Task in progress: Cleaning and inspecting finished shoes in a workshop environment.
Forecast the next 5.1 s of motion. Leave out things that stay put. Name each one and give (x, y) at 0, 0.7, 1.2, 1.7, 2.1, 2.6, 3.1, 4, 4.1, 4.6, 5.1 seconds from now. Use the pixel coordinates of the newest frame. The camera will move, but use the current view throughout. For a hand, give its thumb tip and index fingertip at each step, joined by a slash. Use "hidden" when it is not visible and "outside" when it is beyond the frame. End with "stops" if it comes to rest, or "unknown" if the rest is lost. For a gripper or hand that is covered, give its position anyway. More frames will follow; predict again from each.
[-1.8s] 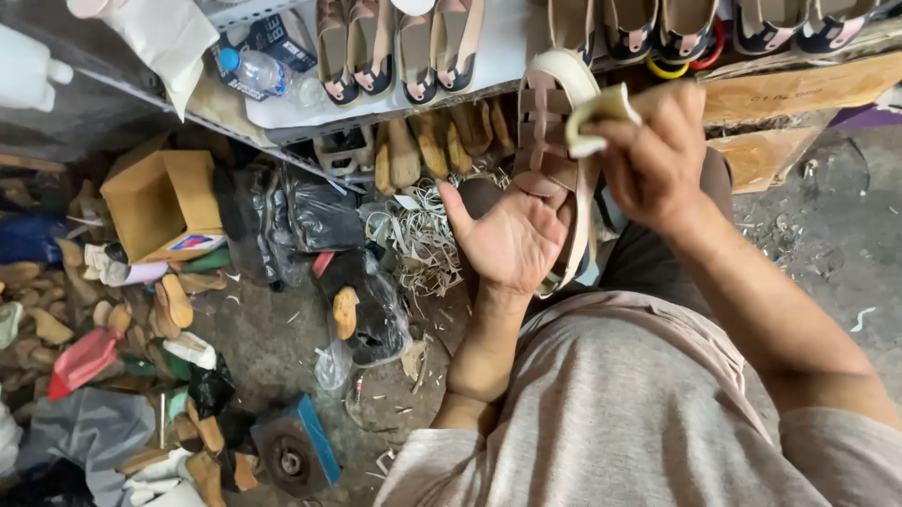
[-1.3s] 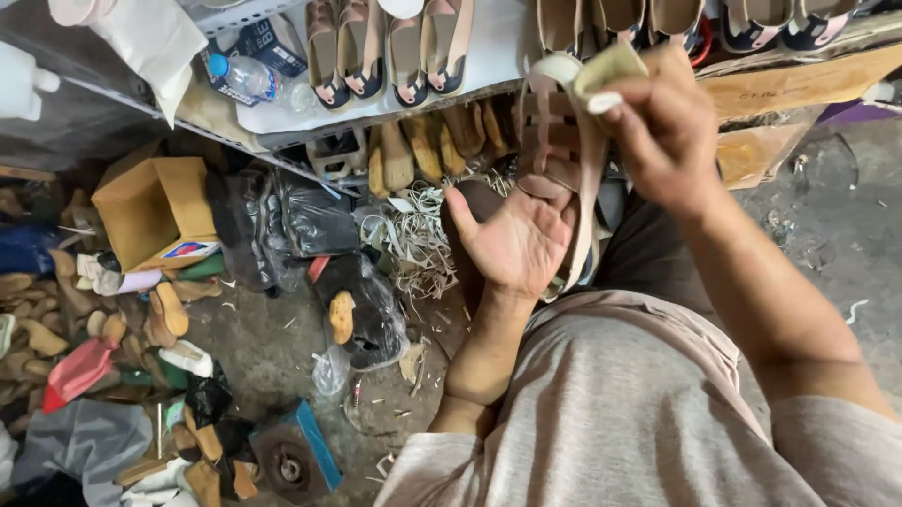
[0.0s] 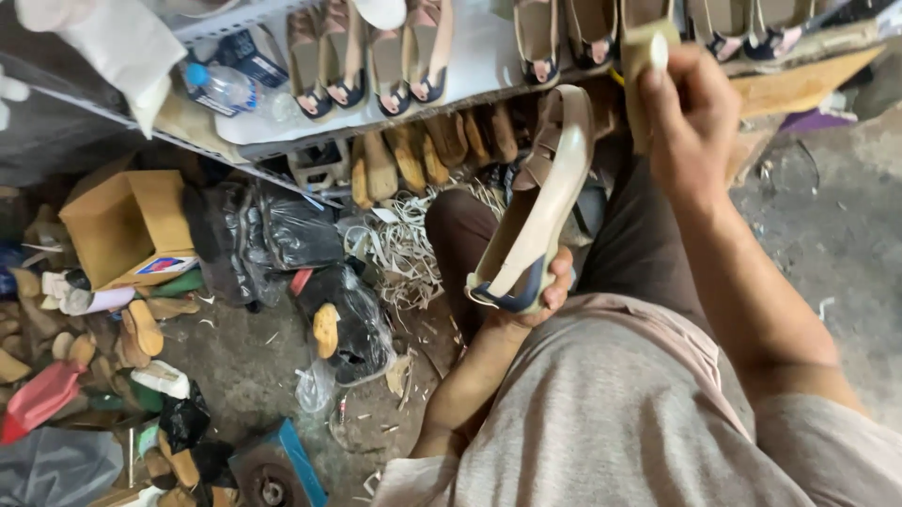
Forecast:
cream, pink and navy flat shoe: (538, 200) (531, 131) (525, 123) (519, 116) (525, 108) (531, 114) (531, 114) (501, 114) (520, 112) (519, 110) (517, 119)
folded beige cleaning pad: (645, 63) (578, 63) (562, 75) (549, 56) (518, 148) (536, 136) (536, 127) (554, 169) (564, 148) (576, 136) (559, 158)
left hand: (522, 251)/(548, 252) (486, 187)/(546, 175) (472, 186)/(539, 173) (475, 174)/(539, 157) (469, 179)/(531, 162) (477, 192)/(543, 169) (473, 169)/(542, 159) (474, 138)/(543, 133) (482, 145)/(548, 138) (489, 163)/(540, 146) (491, 141)/(526, 141)
right hand: (654, 69)/(649, 75) (584, 98)/(572, 88) (574, 102)/(577, 79) (559, 79)/(558, 61) (538, 171)/(525, 165) (562, 159)/(551, 152) (552, 152)/(539, 141) (559, 195)/(556, 183) (571, 168)/(568, 156) (591, 135)/(583, 122) (561, 180)/(557, 169)

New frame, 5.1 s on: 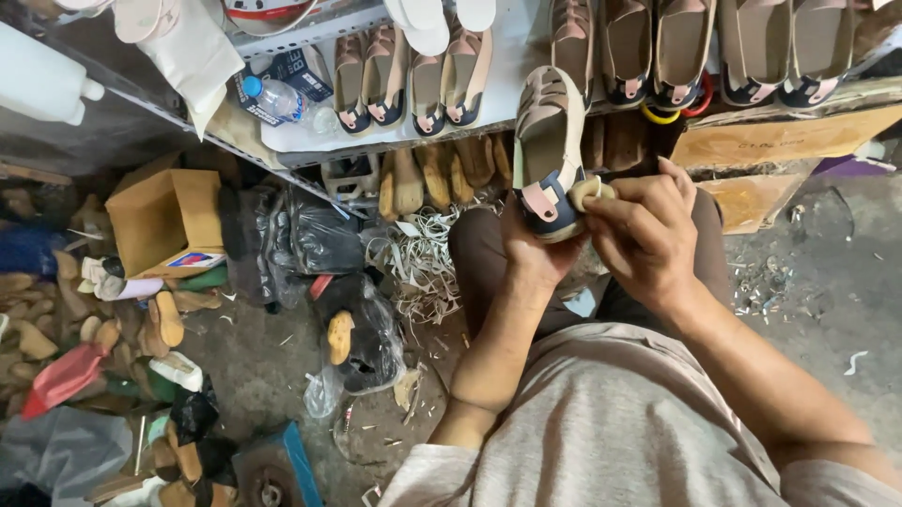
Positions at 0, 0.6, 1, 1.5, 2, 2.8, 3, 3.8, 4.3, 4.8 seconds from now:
folded beige cleaning pad: (589, 193) (576, 182) (564, 201) (572, 211) (559, 214) (582, 181) (572, 205) (561, 203) (579, 190) (571, 189)
left hand: (523, 171)/(557, 173) (517, 164)/(562, 157) (510, 169)/(568, 164) (514, 168)/(574, 167) (523, 176)/(570, 176) (518, 179)/(561, 180) (534, 180)/(557, 182) (527, 186)/(567, 179) (511, 167)/(549, 157) (502, 156)/(549, 164)
right hand: (590, 214)/(587, 203) (574, 206)/(571, 196) (566, 217)/(559, 206) (577, 222)/(568, 217) (566, 231)/(559, 223) (596, 197)/(587, 186) (577, 225)/(572, 212) (569, 220)/(559, 209) (581, 208)/(577, 199) (575, 207)/(573, 209)

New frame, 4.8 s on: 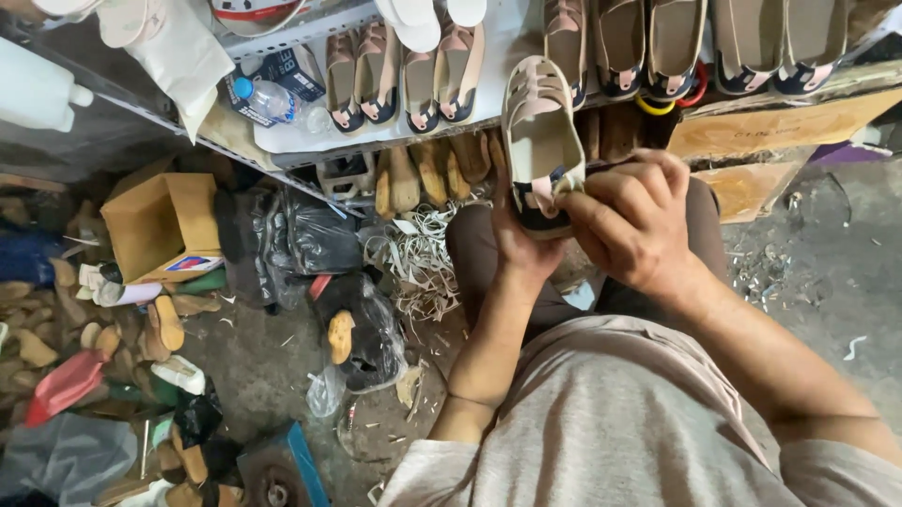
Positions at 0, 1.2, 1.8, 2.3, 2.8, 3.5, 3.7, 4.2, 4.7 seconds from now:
cream, pink and navy flat shoe: (543, 144) (540, 144) (531, 139) (523, 143) (520, 135) (539, 143) (541, 148) (525, 142) (535, 131)
folded beige cleaning pad: (567, 186) (565, 179) (567, 218) (610, 171) (585, 204) (577, 212) (581, 208) (591, 215) (571, 199)
left hand: (497, 154)/(544, 160) (496, 153)/(538, 145) (491, 147)/(526, 141) (503, 152)/(515, 143) (495, 156)/(494, 149) (498, 141)/(521, 136) (497, 152)/(531, 144) (495, 148)/(509, 146) (544, 183)/(514, 151)
right hand: (571, 204)/(569, 206) (572, 199)/(569, 194) (571, 232)/(569, 228) (609, 190)/(608, 178) (591, 218)/(591, 218) (588, 223)/(583, 224) (590, 220)/(585, 221) (597, 224)/(595, 224) (578, 210)/(580, 207)

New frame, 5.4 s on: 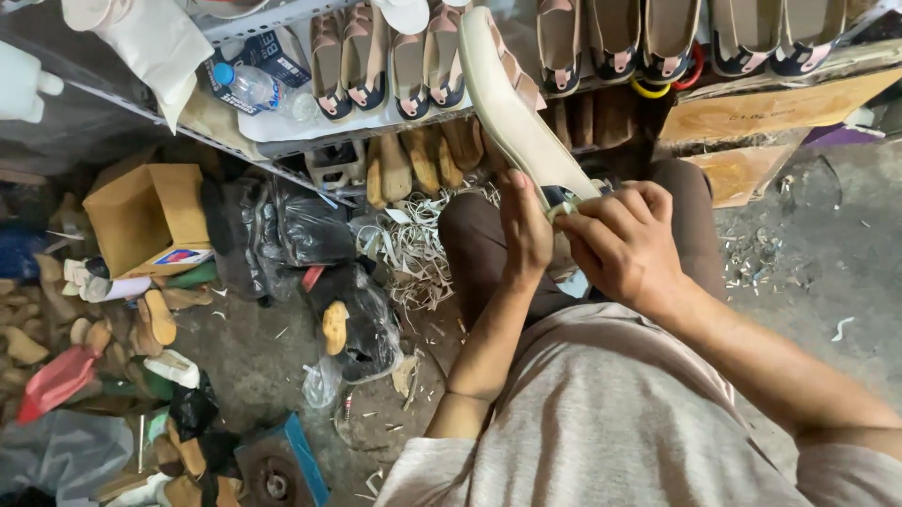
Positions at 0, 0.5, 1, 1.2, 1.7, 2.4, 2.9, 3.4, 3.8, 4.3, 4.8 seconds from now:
cream, pink and navy flat shoe: (521, 124) (482, 138) (499, 189) (502, 203) (552, 216) (521, 176) (513, 179) (549, 163) (557, 165) (567, 172) (586, 172)
folded beige cleaning pad: (561, 213) (592, 203) (613, 161) (606, 180) (659, 146) (675, 155) (611, 179) (598, 168) (549, 203) (552, 209) (625, 75)
left hand: (526, 174)/(510, 144) (503, 186)/(463, 162) (559, 192)/(526, 171) (576, 203)/(540, 189) (591, 261)/(591, 230) (556, 207)/(551, 179) (575, 206)/(527, 171) (531, 199)/(526, 158) (526, 205)/(553, 174) (549, 208)/(546, 160) (547, 214)/(552, 173)
right hand: (566, 226)/(565, 222) (596, 219)/(590, 210) (617, 179)/(614, 161) (613, 193)/(611, 176) (669, 148)/(664, 138) (683, 146)/(679, 137) (618, 193)/(614, 177) (609, 186)/(603, 168) (564, 225)/(551, 204) (563, 222)/(562, 213) (637, 90)/(635, 76)

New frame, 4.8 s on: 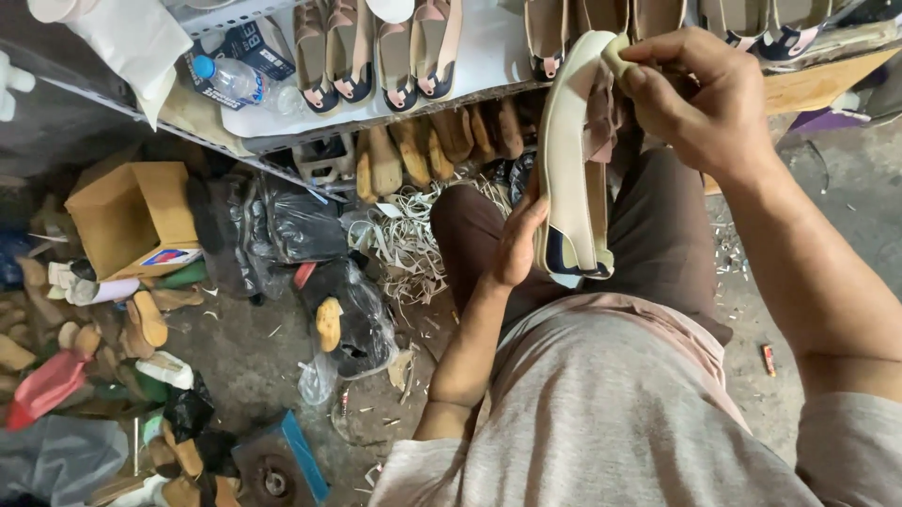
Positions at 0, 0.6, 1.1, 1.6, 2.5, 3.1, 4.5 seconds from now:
cream, pink and navy flat shoe: (578, 158) (579, 163) (578, 164) (576, 167) (583, 153) (582, 134) (563, 116)
folded beige cleaning pad: (617, 56) (613, 42) (606, 86) (602, 61) (567, 163) (565, 146) (573, 126)
left hand: (540, 200)/(544, 159) (547, 206)/(544, 153) (547, 206)/(546, 153) (547, 209)/(541, 155) (546, 188)/(551, 141) (551, 162)/(560, 115) (539, 170)/(529, 118)
right hand: (630, 72)/(628, 57) (628, 59)/(635, 50) (616, 83)/(623, 53) (618, 81)/(611, 53) (579, 175)/(571, 162) (583, 157)/(572, 142) (573, 134)/(567, 115)

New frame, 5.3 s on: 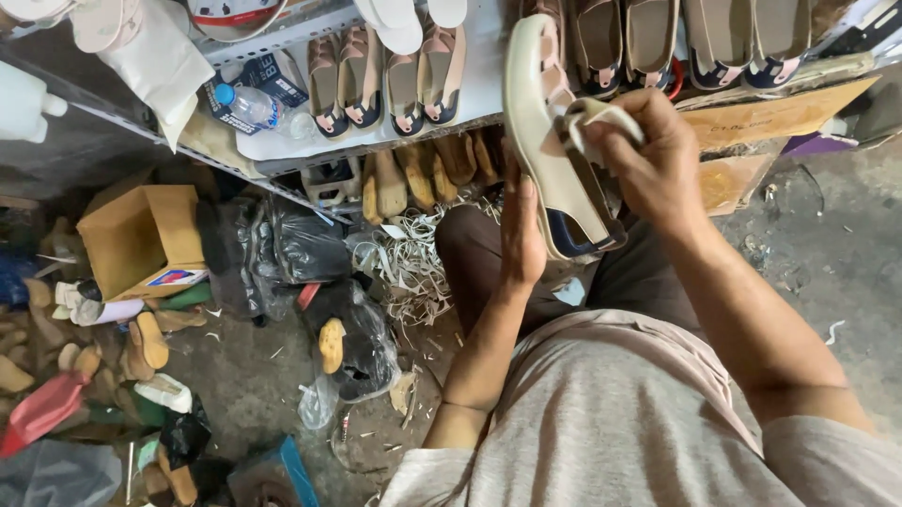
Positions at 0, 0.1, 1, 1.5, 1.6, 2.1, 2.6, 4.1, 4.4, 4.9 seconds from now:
cream, pink and navy flat shoe: (554, 144) (541, 133) (493, 135) (536, 151) (534, 149) (512, 166) (487, 168) (546, 235) (605, 279) (599, 282)
folded beige cleaning pad: (600, 124) (615, 124) (589, 187) (595, 192) (570, 226) (584, 199) (594, 203) (620, 244) (589, 255) (658, 246)
left hand: (524, 186)/(511, 140) (515, 181)/(502, 138) (484, 150)/(453, 136) (501, 155)/(515, 149) (496, 149)/(519, 151) (494, 173)/(507, 173) (497, 195)/(475, 189) (528, 291)/(486, 259) (613, 304)/(571, 261) (625, 288)/(617, 269)
right hand: (594, 130)/(601, 121) (613, 129)/(622, 115) (603, 198)/(594, 180) (596, 192)/(597, 177) (574, 234)/(571, 214) (582, 195)/(584, 187) (588, 205)/(597, 206) (621, 247)/(606, 246) (587, 261)/(585, 260) (659, 254)/(650, 230)

